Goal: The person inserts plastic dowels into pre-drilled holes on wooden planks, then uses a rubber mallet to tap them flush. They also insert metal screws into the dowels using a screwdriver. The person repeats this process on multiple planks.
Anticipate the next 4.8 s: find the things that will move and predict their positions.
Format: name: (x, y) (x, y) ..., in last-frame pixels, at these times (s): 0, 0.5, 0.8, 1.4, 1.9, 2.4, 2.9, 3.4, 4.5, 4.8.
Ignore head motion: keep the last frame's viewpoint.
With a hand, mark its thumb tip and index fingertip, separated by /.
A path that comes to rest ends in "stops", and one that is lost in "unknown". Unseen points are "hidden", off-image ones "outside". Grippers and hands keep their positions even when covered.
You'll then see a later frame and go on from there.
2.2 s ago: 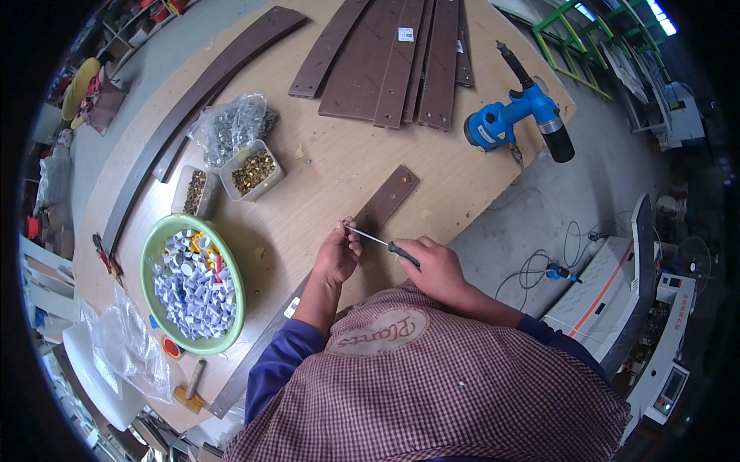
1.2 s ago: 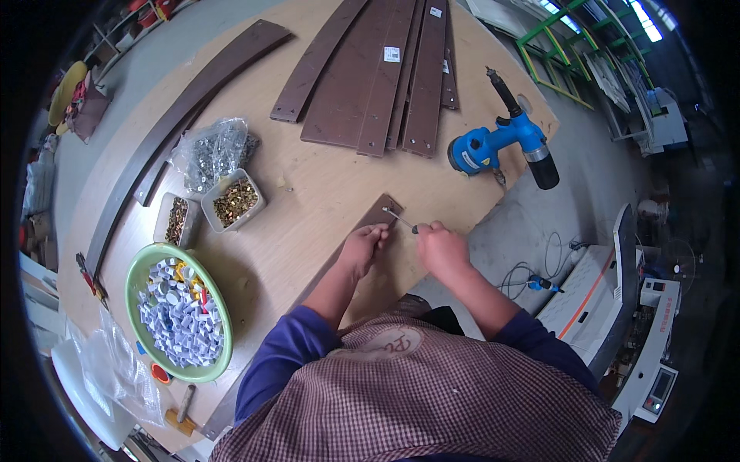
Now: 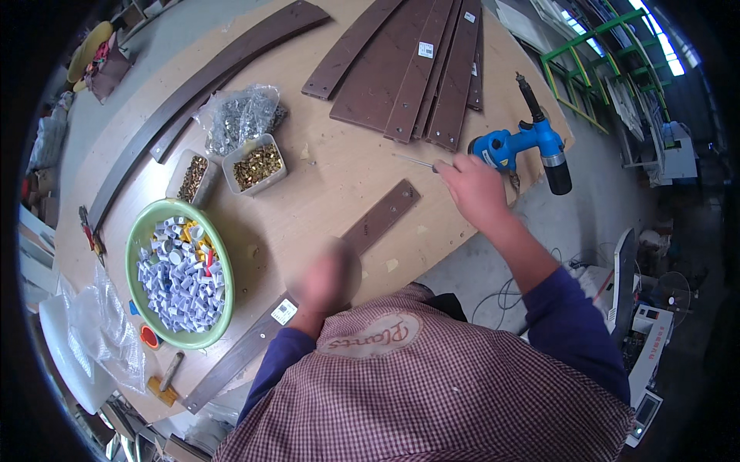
black-handled screwdriver: (432, 166) (324, 145) stops
narrow brown plank with label: (296, 298) (254, 369) (243, 372) (249, 396) (230, 405) (239, 372) (258, 353) (258, 344) (266, 338) (278, 326)
left hand: (340, 269)/(339, 252) (324, 290)/(320, 291) (287, 336)/(283, 329) (262, 348)/(269, 344) (239, 355)/(240, 339) (250, 347)/(250, 336) (213, 377)/(222, 378) (215, 366)/(223, 374) (214, 373)/(222, 373) (227, 380)/(234, 372)
right hand: (447, 187)/(441, 176) (365, 214)/(355, 189) (364, 262)/(343, 237) (395, 260)/(405, 246) (392, 256)/(383, 249) (414, 230)/(391, 218) (431, 241)/(411, 211) (430, 242)/(411, 212) (432, 242)/(412, 213) (422, 243)/(403, 218)

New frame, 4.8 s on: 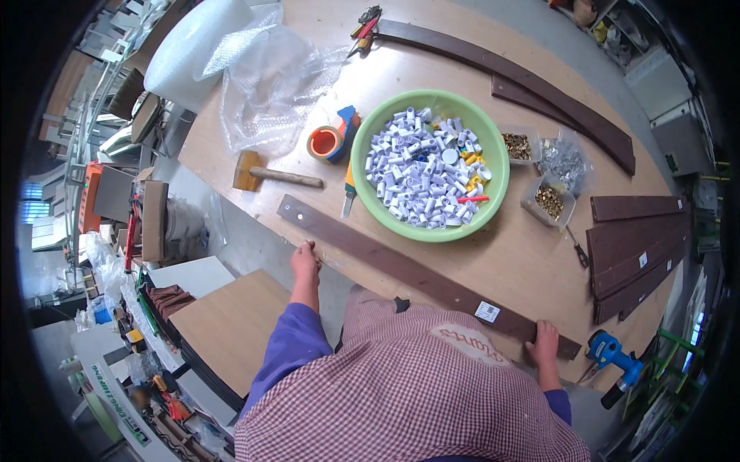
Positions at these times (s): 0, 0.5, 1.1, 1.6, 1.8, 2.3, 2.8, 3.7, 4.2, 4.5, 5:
narrow brown plank with label: (419, 276) (408, 280) (417, 263) (503, 161) (522, 130) (540, 85) stops
wider brown plank with label: (643, 207) (643, 207) (643, 207) (643, 207) (643, 207) (643, 207) (649, 204) (628, 257) (612, 264) (576, 248) (499, 280)
left hand: (305, 239)/(314, 243) (325, 224)/(325, 237) (286, 201)/(304, 204) (404, 211)/(412, 226) (400, 213)/(408, 224) (398, 217)/(391, 233) (405, 217)/(394, 232) (402, 202)/(406, 212) (484, 315)/(510, 288) (404, 289)/(402, 260) (263, 255)/(261, 268)
right hand: (527, 344)/(540, 320) (534, 365)/(528, 347) (527, 342)/(540, 318) (554, 286)/(575, 262) (590, 227)/(603, 205) (588, 139)/(600, 130) (585, 194)/(612, 208) (596, 296)/(587, 273) (536, 278)/(517, 268) (571, 249)/(556, 233) (513, 283)/(506, 270)

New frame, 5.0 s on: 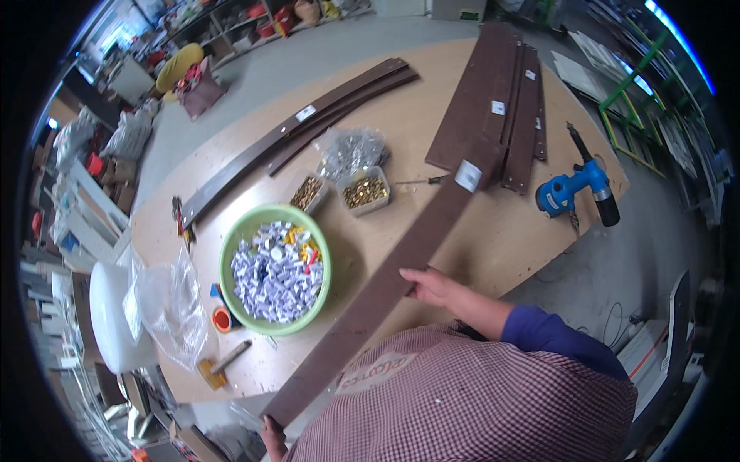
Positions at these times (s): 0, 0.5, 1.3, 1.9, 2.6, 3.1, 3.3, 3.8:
wider brown plank with label: (387, 283) (377, 313) (390, 305) (382, 315) (406, 295) (432, 276) (429, 282) (423, 294)
yellow plastic dowel: hidden hidden hidden hidden (439, 234) (504, 218) (504, 220) (500, 238)
left hand: (266, 413)/(278, 422) (239, 376)/(241, 382) (356, 319)/(354, 311) (337, 344)/(328, 332) (352, 333)/(347, 319) (395, 305)/(391, 292) (389, 312)/(385, 299) (397, 311)/(395, 299)
right hand: (404, 270)/(394, 268) (411, 329)/(419, 332) (308, 260)/(310, 258) (306, 261)/(307, 262) (443, 237)/(435, 234) (504, 218)/(502, 214) (505, 220)/(500, 217) (504, 235)/(506, 234)

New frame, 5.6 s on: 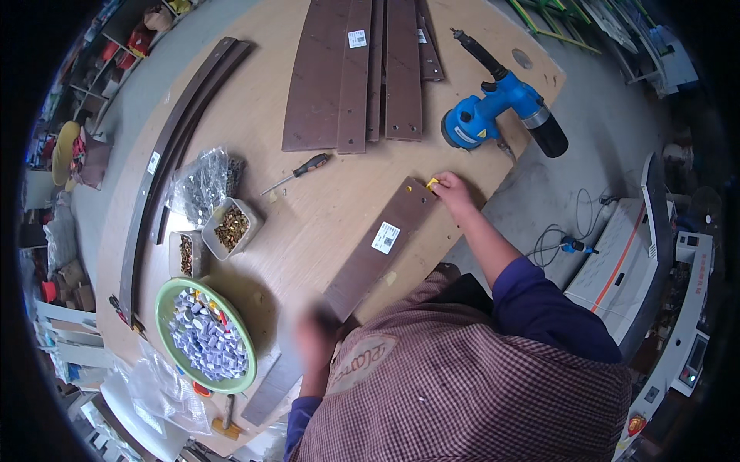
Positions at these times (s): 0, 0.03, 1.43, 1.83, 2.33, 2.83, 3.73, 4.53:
wider brown plank with label: (345, 293) (344, 293) (333, 310) (336, 309) (326, 310) (325, 313) (323, 326) (331, 319)
yellow plastic dowel: (431, 184) (432, 183) (416, 200) (416, 201) (420, 200) (416, 210) (424, 227) (430, 232)
left hand: (342, 329)/(310, 307) (341, 329)/(310, 308) (269, 301)/(275, 295) (245, 302)/(249, 286) (374, 297)/(344, 257) (367, 287)/(354, 259) (381, 289)/(363, 264) (227, 391)/(231, 405)
right hand: (432, 185)/(431, 179) (432, 185)/(430, 179) (427, 201)/(431, 194) (428, 200)/(433, 194) (421, 203)/(427, 199) (419, 207)/(421, 206) (438, 209)/(440, 202) (485, 207)/(489, 199)

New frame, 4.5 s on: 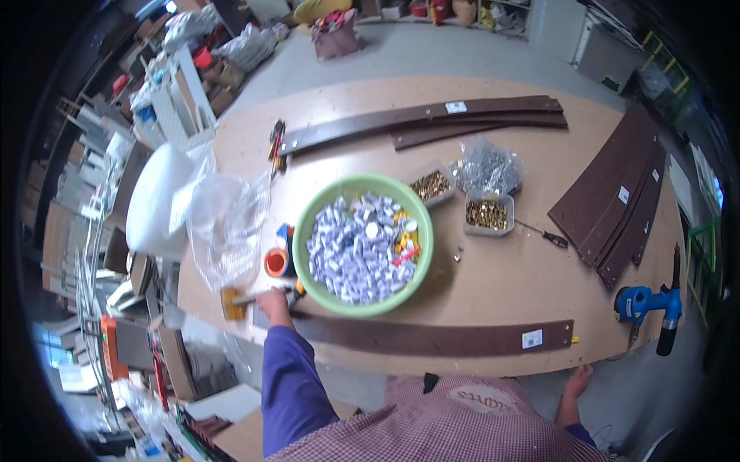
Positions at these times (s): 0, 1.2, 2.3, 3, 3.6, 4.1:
wider brown plank with label: (422, 340) (433, 333) (453, 332) (471, 349) stops
rubber mallet with wooden handle: (247, 300) (602, 324) (600, 354) (602, 328) stops
left hand: (275, 287)/(260, 297) (516, 373)/(525, 340) (508, 349)/(529, 321) (524, 359)/(541, 333) (471, 293)/(463, 277) (463, 270)/(461, 272)
right hand: (582, 367)/(587, 364) (570, 340)/(576, 331) (580, 353)/(579, 356) (587, 337)/(597, 330) (571, 344)/(584, 326) (541, 287)/(548, 266)

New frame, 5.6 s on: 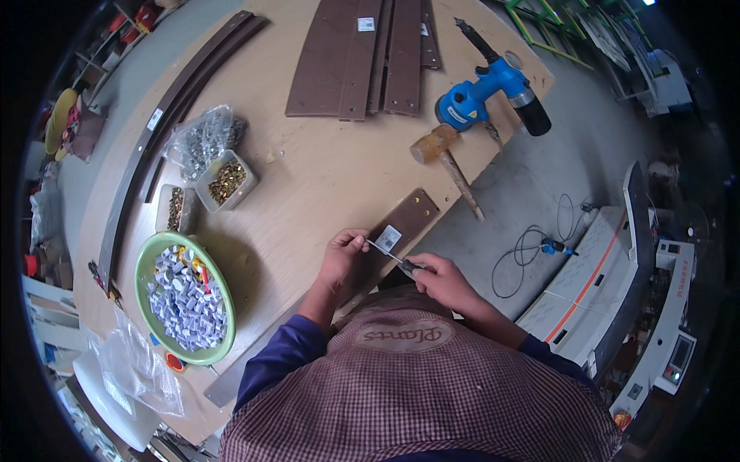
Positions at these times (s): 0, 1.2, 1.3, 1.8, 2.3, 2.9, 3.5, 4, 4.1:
black-handled screwdriver: (399, 261) (430, 208) (438, 205) (441, 198) (431, 203) (448, 207) (402, 260) (409, 259) (415, 258)
wider brown plank with label: (310, 303) (327, 281) (327, 282) (324, 281) (322, 282) (324, 282) (361, 284) stops
small metal screw: (365, 239) (417, 199) stops
small metal screw: hidden hidden hidden hidden hidden hidden (360, 226) (370, 230) (380, 228)
left hand: (361, 234)/(366, 228) (389, 250)/(384, 250) (390, 249)/(386, 249) (392, 251)/(387, 250) (391, 253)/(388, 249) (387, 243)/(384, 243) (349, 223)/(361, 220) (365, 222)/(374, 230) (372, 220)/(381, 229)
right hand: (415, 274)/(409, 259) (435, 224)/(434, 221) (441, 208)/(438, 209) (448, 202)/(449, 206) (444, 214)/(443, 216) (454, 217)/(447, 207) (410, 279)/(406, 256) (414, 274)/(411, 254) (420, 271)/(419, 253)

